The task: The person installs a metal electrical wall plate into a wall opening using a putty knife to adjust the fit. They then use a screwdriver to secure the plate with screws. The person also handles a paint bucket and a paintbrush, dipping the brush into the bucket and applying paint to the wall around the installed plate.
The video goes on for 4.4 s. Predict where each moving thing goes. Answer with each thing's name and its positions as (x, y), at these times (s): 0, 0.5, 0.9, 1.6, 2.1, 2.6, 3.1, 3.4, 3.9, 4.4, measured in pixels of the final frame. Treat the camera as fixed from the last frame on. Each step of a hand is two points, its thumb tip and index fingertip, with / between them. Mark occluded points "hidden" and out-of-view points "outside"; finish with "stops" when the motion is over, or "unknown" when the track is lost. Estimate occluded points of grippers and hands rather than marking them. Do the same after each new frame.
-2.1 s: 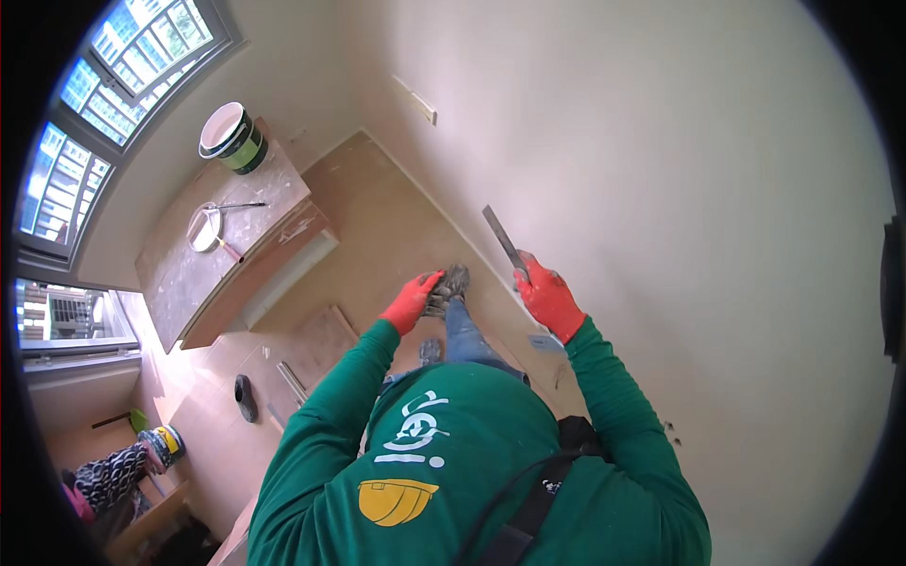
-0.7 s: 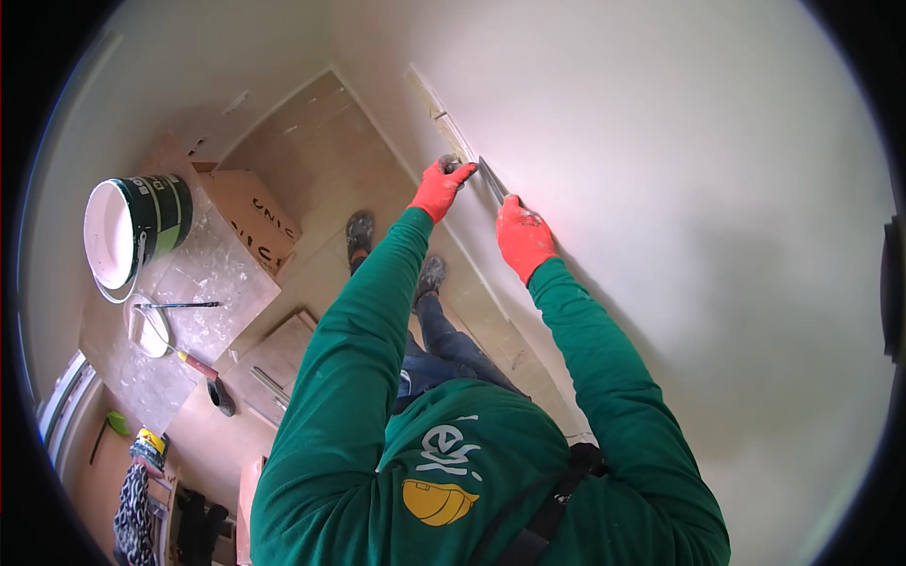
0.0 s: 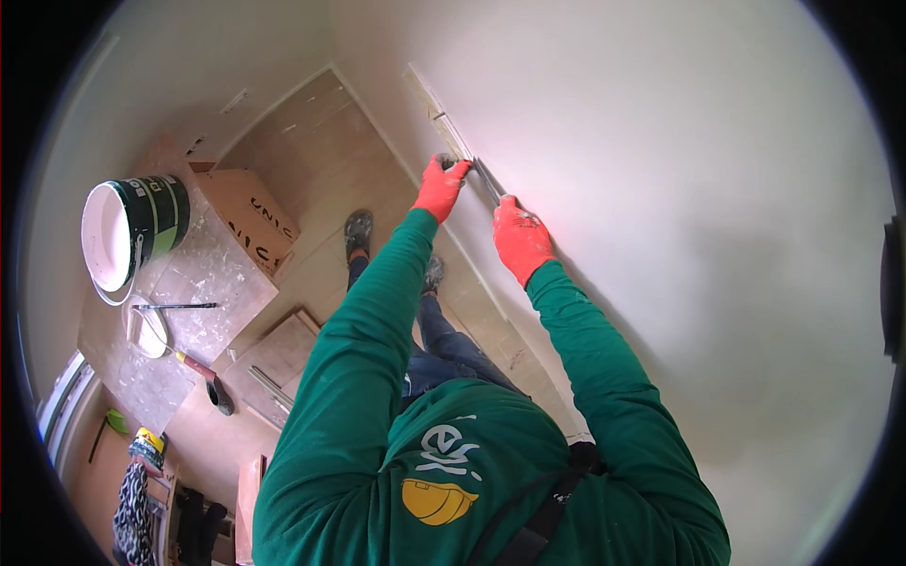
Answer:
metal L-shaped try square: (495, 192) (492, 187) (491, 185) (486, 178) (493, 180) (484, 175) (482, 176) (487, 181) (476, 167) (477, 171)
left hand: (466, 160)/(458, 160) (465, 154)/(451, 153) (469, 155)/(446, 151) (457, 152)/(455, 150) (457, 173)/(455, 164) (462, 146)/(462, 148) (461, 144)/(459, 147) (461, 144)/(459, 148) (456, 135)/(458, 147) (457, 136)/(454, 147)
right hand: (498, 221)/(503, 210) (494, 213)/(501, 209) (497, 215)/(500, 205) (499, 207)/(499, 189) (504, 211)/(505, 189) (490, 205)/(493, 187) (486, 206)/(491, 194) (498, 209)/(502, 193) (484, 199)/(488, 185) (479, 208)/(482, 196)

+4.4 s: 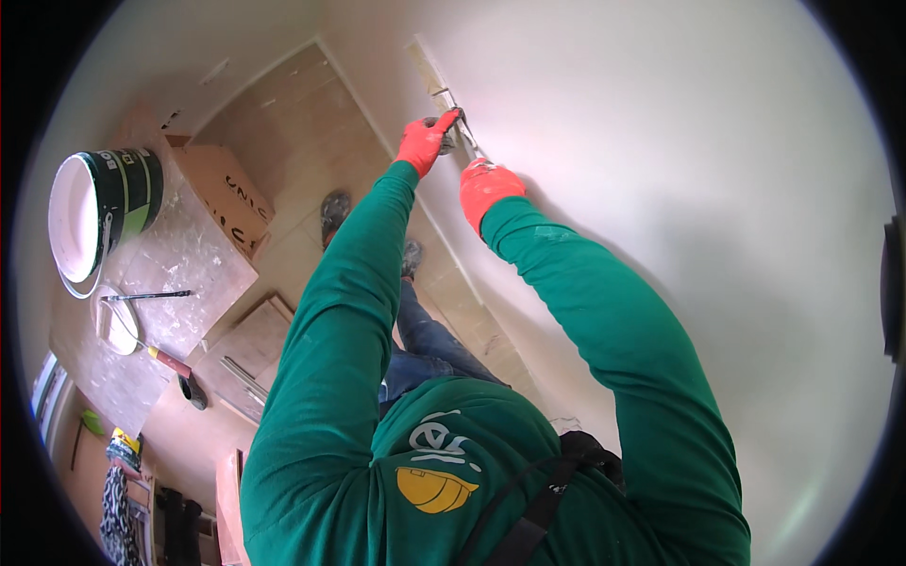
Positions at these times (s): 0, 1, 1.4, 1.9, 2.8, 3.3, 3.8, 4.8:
metal L-shaped try square: (477, 151) (487, 161) (462, 173) (473, 157) (504, 163) (511, 175) (493, 181) (512, 125)
cream wall cover plate: (454, 116) (462, 123) (435, 142) (382, 161) (410, 95) (410, 91) (408, 90) (401, 78)
left hand: (456, 115)/(450, 126) (447, 99)/(441, 107) (406, 116)/(413, 119) (365, 130)/(383, 128) (439, 72)/(416, 72) (438, 67)/(418, 71) (443, 76)/(419, 72) (443, 75)/(412, 72)
right hand: (478, 189)/(480, 178) (493, 197)/(496, 172) (479, 202)/(479, 184) (466, 170)/(476, 166) (464, 121)/(474, 115) (469, 129)/(473, 129) (455, 120)/(464, 124) (455, 83)/(470, 82)

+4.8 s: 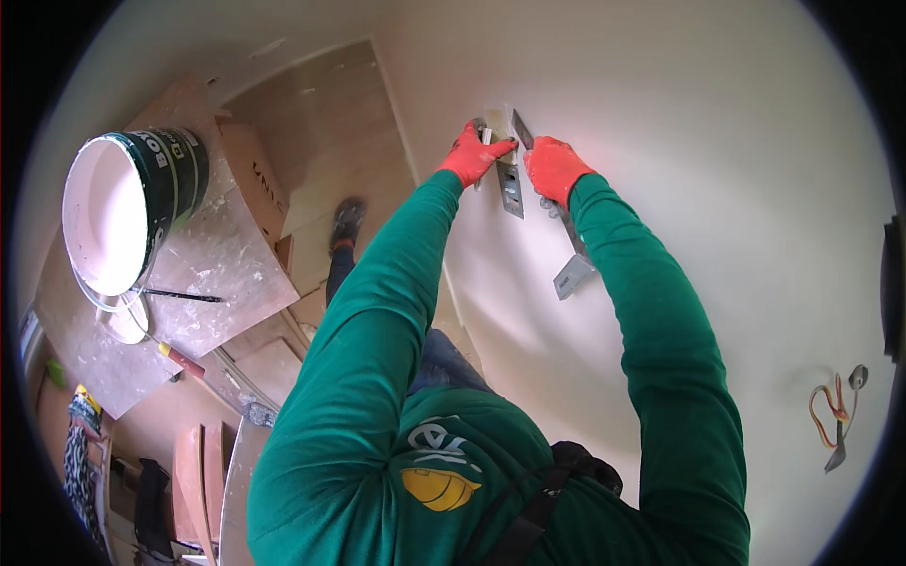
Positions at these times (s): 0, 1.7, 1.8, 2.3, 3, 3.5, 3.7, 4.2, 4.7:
metal L-shaped try square: (563, 215) (572, 186) (576, 185) (582, 180) (505, 329) (505, 338) (478, 358) (387, 485) (295, 525)
cream wall cover plate: (484, 147) (483, 140) (487, 143) (489, 131) (386, 258) (372, 338) (366, 380) (338, 496) (328, 535)
cream wall cover plate: (500, 132) (500, 132) (500, 132) (508, 139) (393, 256) (380, 343) (374, 382) (332, 506) (324, 541)
left hand: (512, 143)/(477, 122) (515, 145)/(478, 121) (517, 146)/(483, 125) (515, 129)/(486, 115) (382, 223)/(404, 217) (337, 312)/(372, 286) (325, 380)/(338, 360) (333, 509)/(321, 494) (344, 539)/(335, 533)
right hand: (526, 162)/(536, 162) (526, 140)/(539, 141) (522, 141)/(533, 140) (534, 137)/(536, 133) (465, 286)/(474, 276) (476, 310)/(478, 299) (457, 367)/(458, 348) (362, 493)/(347, 482) (280, 533)/(280, 526)

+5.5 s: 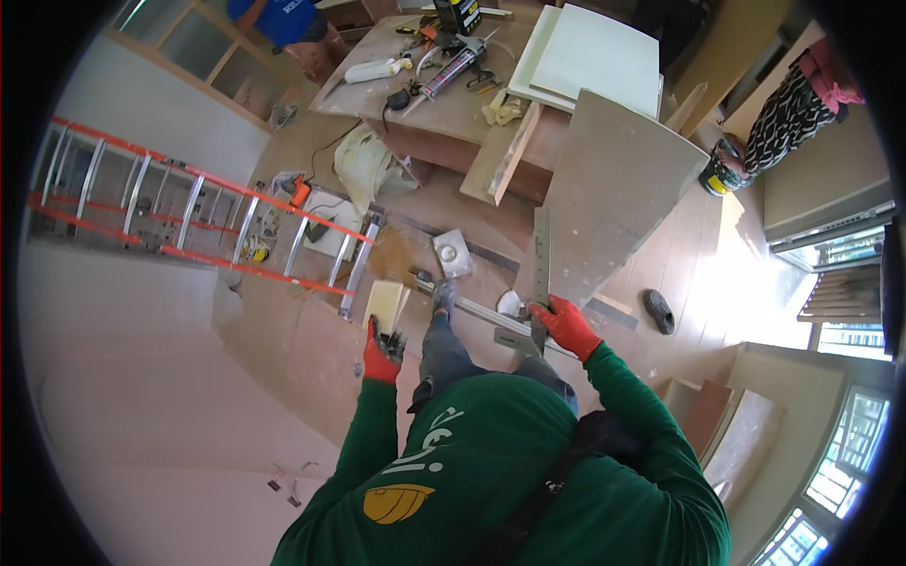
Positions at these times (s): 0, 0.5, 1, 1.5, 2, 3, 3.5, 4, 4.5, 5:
metal L-shaped try square: (541, 290) (494, 245) (425, 91) hidden hidden hidden hidden hidden hidden hidden
cream wall cover plate: (384, 307) (450, 113) (454, 106) (454, 106) hidden hidden hidden hidden hidden hidden
cream wall cover plate: (395, 307) (455, 114) (454, 109) (454, 109) hidden hidden hidden hidden hidden hidden
left hand: (368, 321)/(382, 319) (433, 120)/(443, 132) (354, 328)/(350, 340) (388, 248)/(390, 256) (532, 284)/(521, 284) (638, 409)/(636, 393) (630, 449)/(625, 441) (488, 465)/(477, 458) (454, 462)/(449, 461) (343, 453)/(352, 462)
right hand: (535, 312)/(540, 312) (479, 259)/(485, 267) (423, 101)/(431, 95) (464, 296)/(472, 301) (495, 454)/(489, 458) (537, 526)/(529, 521) (510, 546)/(499, 547) (581, 555)/(574, 557) (546, 532)/(546, 534) (516, 454)/(523, 453)

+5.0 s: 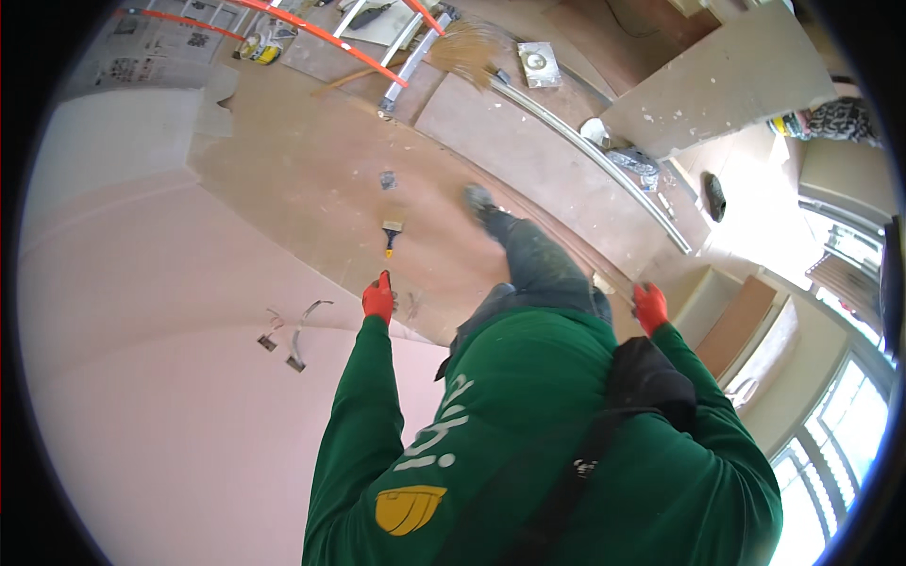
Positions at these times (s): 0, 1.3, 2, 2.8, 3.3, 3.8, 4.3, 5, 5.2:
wide paintbrush with blue and yellow handle: (391, 236) (398, 209) (396, 230) (469, 184) (594, 326) (667, 405) (686, 439) stops
small gray piece of sandpaper: (386, 180) (386, 180) (399, 222) (469, 180) (476, 228) (620, 307) (701, 353) (668, 484) (647, 497)
left hand: (384, 273)/(392, 289) (409, 197)/(392, 204) (402, 233)/(394, 233) (461, 179)/(471, 179) (478, 218)/(476, 210) (620, 292)/(612, 284) (705, 340)/(699, 333) (656, 477)/(656, 470) (635, 485)/(634, 482)
right hand: (633, 285)/(634, 288) (428, 236)/(428, 243) (442, 243)/(440, 246) (453, 219)/(449, 220) (578, 334)/(568, 335) (651, 404)/(642, 405) (683, 431)/(675, 433) (654, 470)/(652, 468) (620, 483)/(617, 478)

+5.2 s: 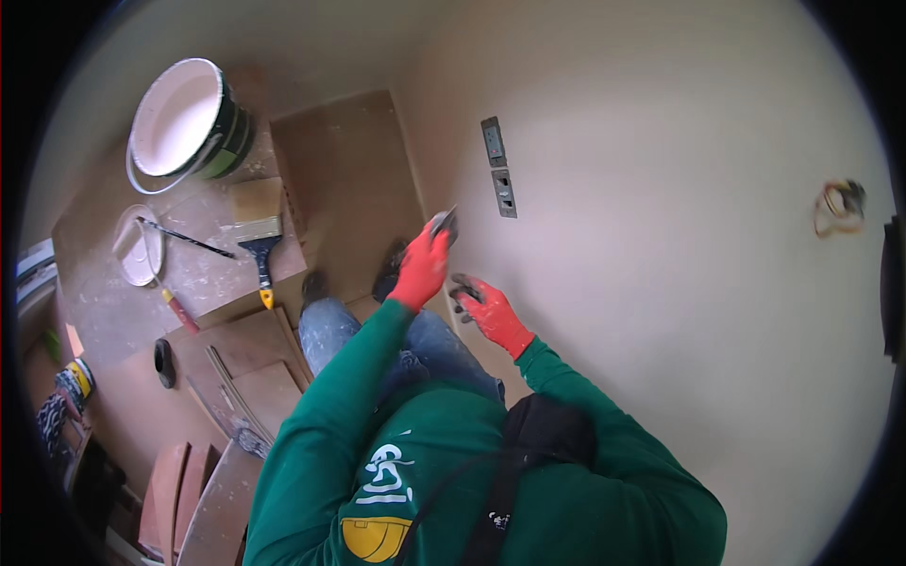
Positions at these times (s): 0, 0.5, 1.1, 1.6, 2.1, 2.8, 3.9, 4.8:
small gray piece of sandpaper: (444, 224) (510, 149) (500, 135) (478, 179) (513, 171) (493, 206) (507, 199) (506, 184)
left hand: (444, 234)/(440, 216) (518, 153)/(509, 152) (507, 135)/(499, 141) (484, 184)/(479, 183) (508, 182)/(507, 181) (489, 207)/(486, 203) (512, 199)/(504, 203) (515, 193)/(507, 200)
right hand: (461, 301)/(458, 284) (516, 354)/(512, 350) (522, 326)/(515, 324) (519, 323)/(511, 322) (518, 334)/(510, 335) (525, 328)/(515, 330) (519, 336)/(512, 334) (517, 328)/(510, 326)

